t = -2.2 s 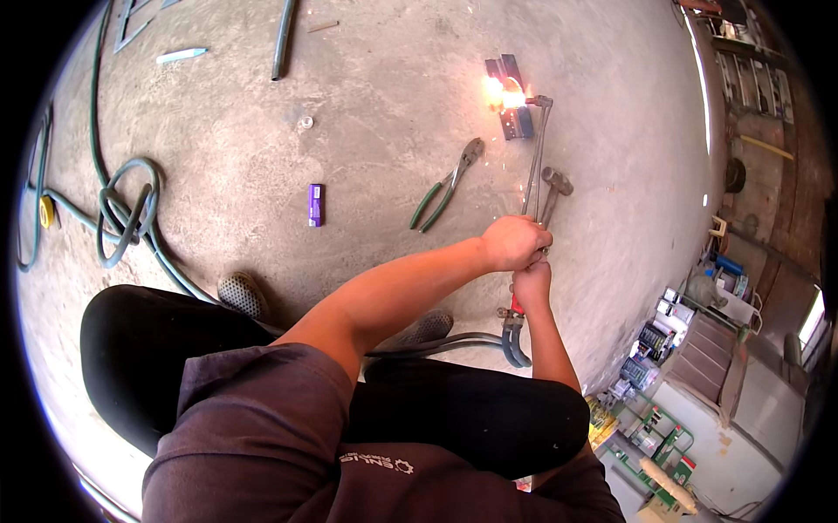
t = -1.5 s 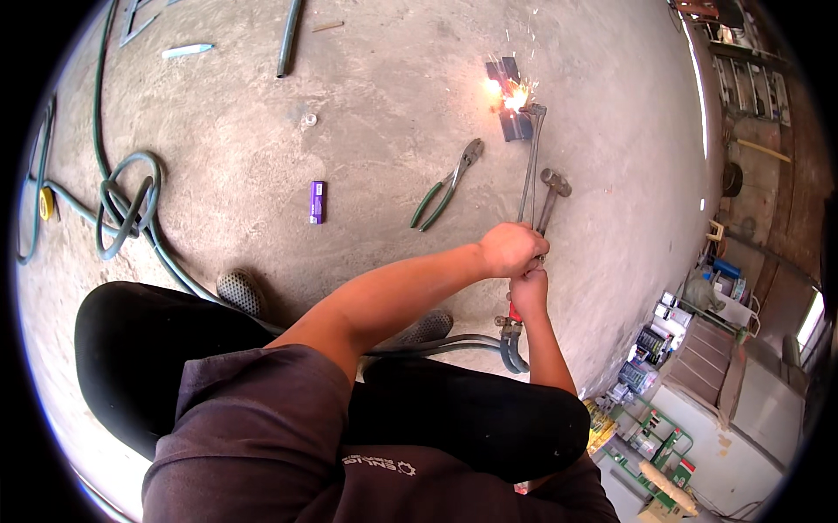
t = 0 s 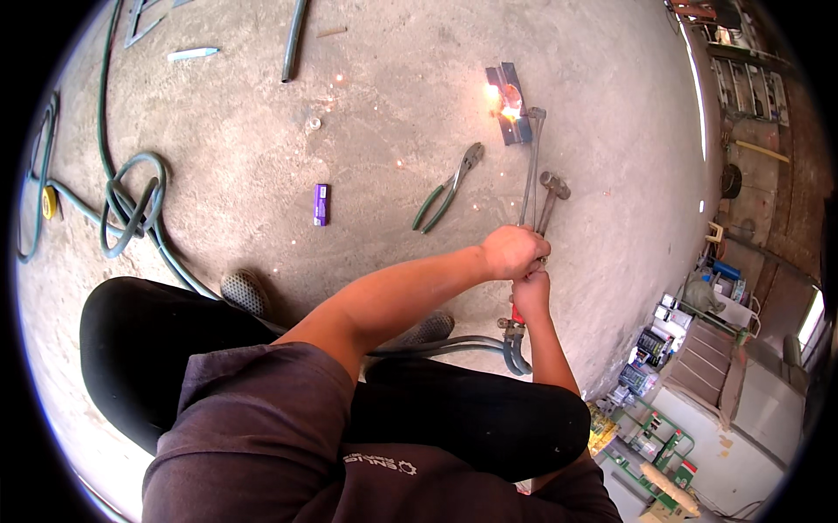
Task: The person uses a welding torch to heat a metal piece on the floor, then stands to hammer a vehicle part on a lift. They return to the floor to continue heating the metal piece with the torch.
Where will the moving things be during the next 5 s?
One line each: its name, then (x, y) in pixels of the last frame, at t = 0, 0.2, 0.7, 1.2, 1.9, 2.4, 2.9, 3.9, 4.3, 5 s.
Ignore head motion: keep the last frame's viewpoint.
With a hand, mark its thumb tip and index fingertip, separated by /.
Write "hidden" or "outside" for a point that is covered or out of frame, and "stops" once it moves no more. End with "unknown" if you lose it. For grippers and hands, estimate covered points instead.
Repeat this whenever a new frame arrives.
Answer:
cutting torch with red handle: (528, 212) (528, 211) (542, 208) (543, 212) (564, 231) (576, 242) (562, 241) (571, 248) stops
green-handled pliers: (453, 184) (453, 184) (453, 184) (453, 184) (453, 184) (453, 184) (453, 184) (453, 184) (457, 167) (544, 196)
left hand: (535, 268)/(534, 257) (537, 267)/(534, 256) (551, 273)/(551, 269) (569, 287)/(567, 275) (559, 325)/(552, 307) (562, 338)/(548, 326) (548, 345)/(545, 332) (411, 237)/(397, 218) (423, 201)/(425, 191) (514, 212)/(525, 200)
right hand: (515, 266)/(521, 270) (514, 264)/(520, 268) (521, 272)/(526, 272) (523, 283)/(535, 276) (582, 280)/(573, 282) (584, 274)/(580, 284) (572, 283)/(569, 287) (511, 264)/(514, 264) (423, 325)/(419, 312) (415, 309)/(409, 304)

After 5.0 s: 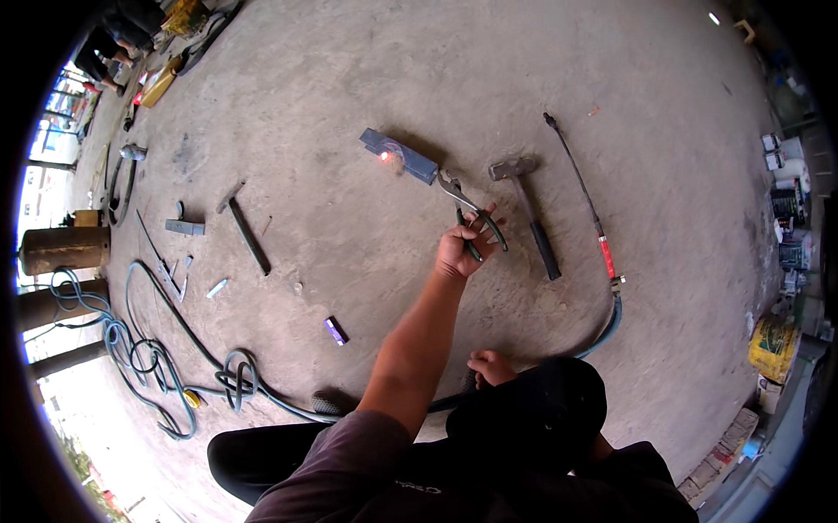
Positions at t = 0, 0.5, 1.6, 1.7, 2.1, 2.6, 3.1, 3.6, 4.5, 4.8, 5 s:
green-handled pliers: (469, 209) (465, 207) (262, 329) (230, 364) (183, 507) outside outside (115, 444) hidden hidden hidden
notched steel channel piece: (399, 156) (399, 157) (287, 244) (255, 276) (170, 437) (191, 500) (192, 472) (84, 393) (42, 236) (40, 204) hidden
slim chipping hammer: (247, 230) (247, 230) (247, 230) (247, 230) (247, 230) (247, 230) (244, 220) (126, 119) (102, 82) (86, 64) hidden
left hand: (473, 236)/(476, 217) (462, 203)/(476, 205) (301, 352)/(296, 372) (272, 390)/(271, 414) outside outside outside (123, 464)/(127, 481) (40, 271)/(37, 281) unknown
right hand: (469, 362)/(471, 358) (473, 360)/(472, 361) (561, 421)/(567, 426) (584, 477)/(591, 480) outside (299, 283)/(315, 282) (289, 251)/(295, 247) (192, 233)/(208, 237) (128, 103)/(133, 100) (99, 78)/(106, 69) (94, 70)/(99, 64)

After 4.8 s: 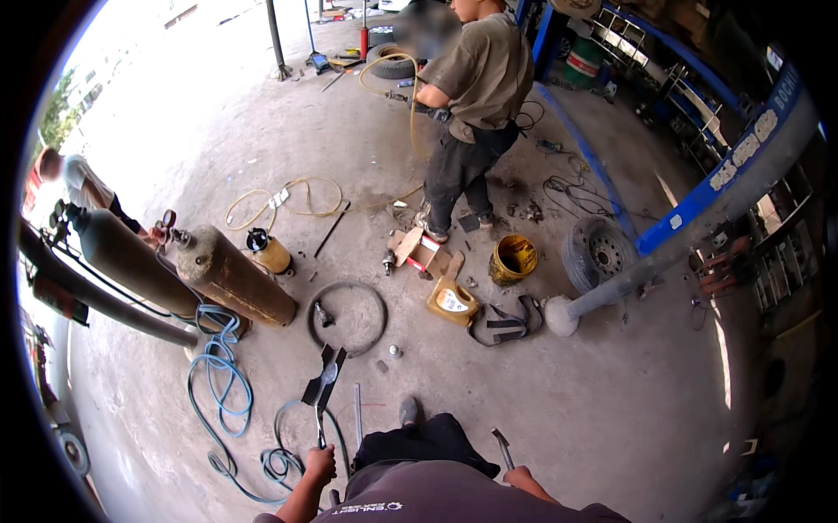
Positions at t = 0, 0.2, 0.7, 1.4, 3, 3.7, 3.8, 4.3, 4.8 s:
green-handled pliers: (321, 433) (322, 387) (330, 283) (299, 218) (392, 76) (458, 87) (473, 89) (527, 91) (553, 98)
notched steel channel piece: (325, 378) (330, 327) (341, 226) (303, 182) (418, 76) (484, 102) (494, 104) (548, 112) (551, 117)
slim chipping hammer: (505, 452) (505, 404) (497, 331) (486, 262) hidden hidden hidden (470, 108) (484, 92)
left hand: (335, 444)/(331, 454) (335, 401)/(332, 413) (341, 296)/(338, 305) (310, 225)/(309, 230) (388, 78)/(384, 77) (456, 84)/(451, 86) (470, 86)/(466, 88) (524, 86)/(521, 87) (550, 91)/(550, 90)
right hand: (500, 479)/(507, 481) (496, 438)/(502, 441) (489, 374)/(490, 375) (478, 306)/(479, 308) (415, 149)/(414, 153) (432, 119)/(429, 121) (439, 115)/(436, 118) (458, 100)/(455, 103) (482, 83)/(478, 81)

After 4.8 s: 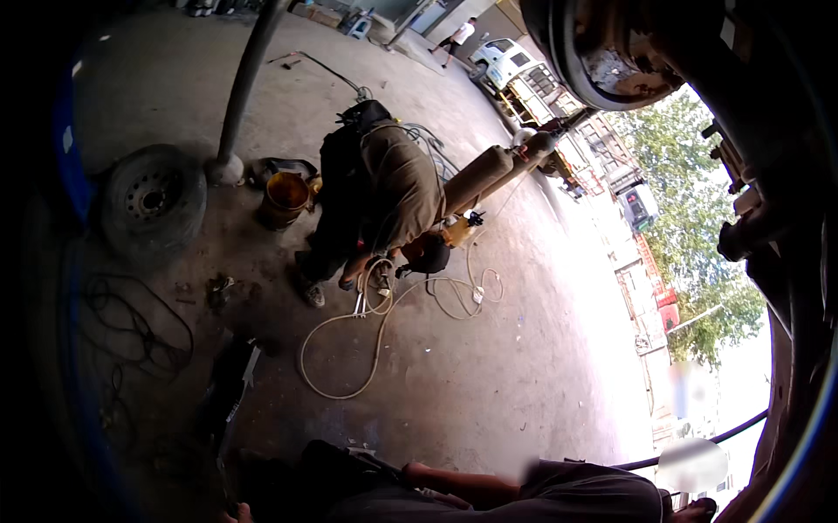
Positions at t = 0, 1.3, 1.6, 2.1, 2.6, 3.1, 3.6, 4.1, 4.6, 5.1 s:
green-handled pliers: (225, 484) hidden (280, 466) (360, 472) (755, 457) hidden hidden hidden hidden hidden
notched steel channel piece: (229, 390) (388, 435) (396, 451) (562, 451) (771, 387) hidden hidden hidden hidden hidden
slim chipping hammer: (380, 467) hidden hidden outside (596, 448) (606, 430) (623, 435) (637, 443) (648, 452) (646, 456)
left hand: (240, 506)/(241, 516) (266, 474)/(250, 472) (261, 490)/(246, 495) outside/(263, 517) unknown
right hand: (398, 484)/(406, 486) outside outside outside (531, 502)/(540, 484) (552, 477)/(559, 456) (570, 491)/(573, 467) (583, 502)/(584, 478) (594, 510)/(596, 488) (591, 510)/(595, 490)

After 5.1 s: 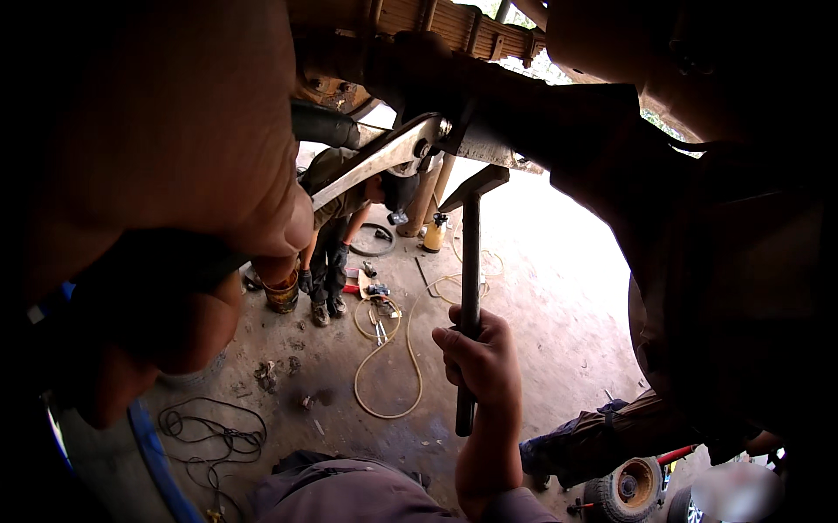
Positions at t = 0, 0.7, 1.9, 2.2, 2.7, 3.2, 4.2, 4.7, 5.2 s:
green-handled pliers: (354, 163) (317, 112) (271, 89) (207, 103) (184, 144) (212, 147) (271, 80) (342, 132) hidden
notched steel channel piece: (478, 141) hidden (445, 43) outside outside outside (448, 55) (504, 149) hidden
slim chipping hammer: (470, 277) (438, 237) (415, 214) (420, 208) (402, 204) (396, 206) (400, 212) (426, 242) (427, 219)
left hand: (287, 185)/(227, 233) (246, 184)/(170, 216) (177, 213)/(156, 238) (136, 256)/(136, 256) (163, 305)/(156, 291) (189, 309)/(171, 288) (188, 170)/(164, 159) (208, 166)/(231, 169) unknown
right hand: (437, 328)/(446, 317) (411, 286)/(415, 286) (392, 280)/(380, 265) (399, 282)/(389, 273) (392, 294)/(389, 281) (385, 297)/(381, 283) (368, 289)/(357, 275) (387, 286)/(387, 294) (395, 334)/(429, 311)

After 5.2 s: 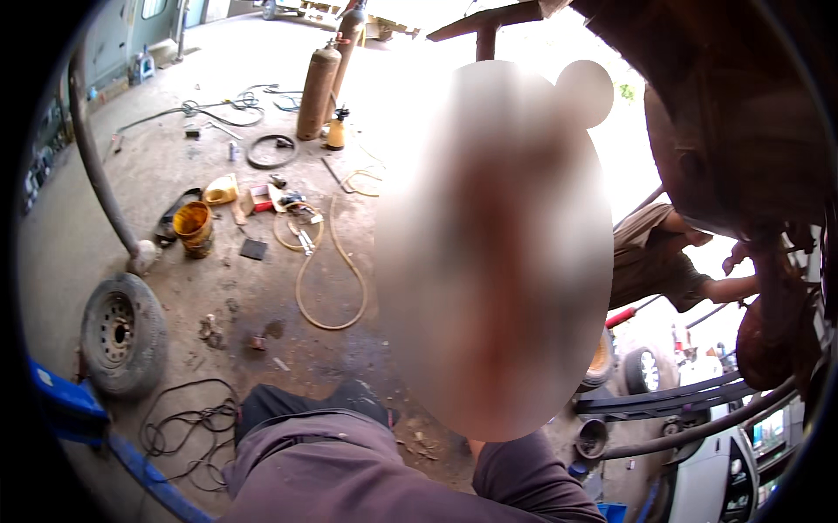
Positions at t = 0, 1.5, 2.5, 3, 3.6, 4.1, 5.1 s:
green-handled pliers: hidden (629, 52) (556, 74) (580, 35) (381, 215) (316, 290) (294, 331)
notched steel channel piece: hidden outside outside outside (430, 98) (382, 173) (331, 256)
slim chipping hammer: (486, 46) (543, 121) (545, 123) (547, 124) (467, 69) (360, 288) (328, 326)
right hand: (448, 187)/(484, 152) (531, 185)/(533, 171) (543, 190)/(541, 184) (518, 179)/(519, 174) (457, 215)/(463, 211) (331, 315)/(345, 316) (317, 348)/(320, 348)

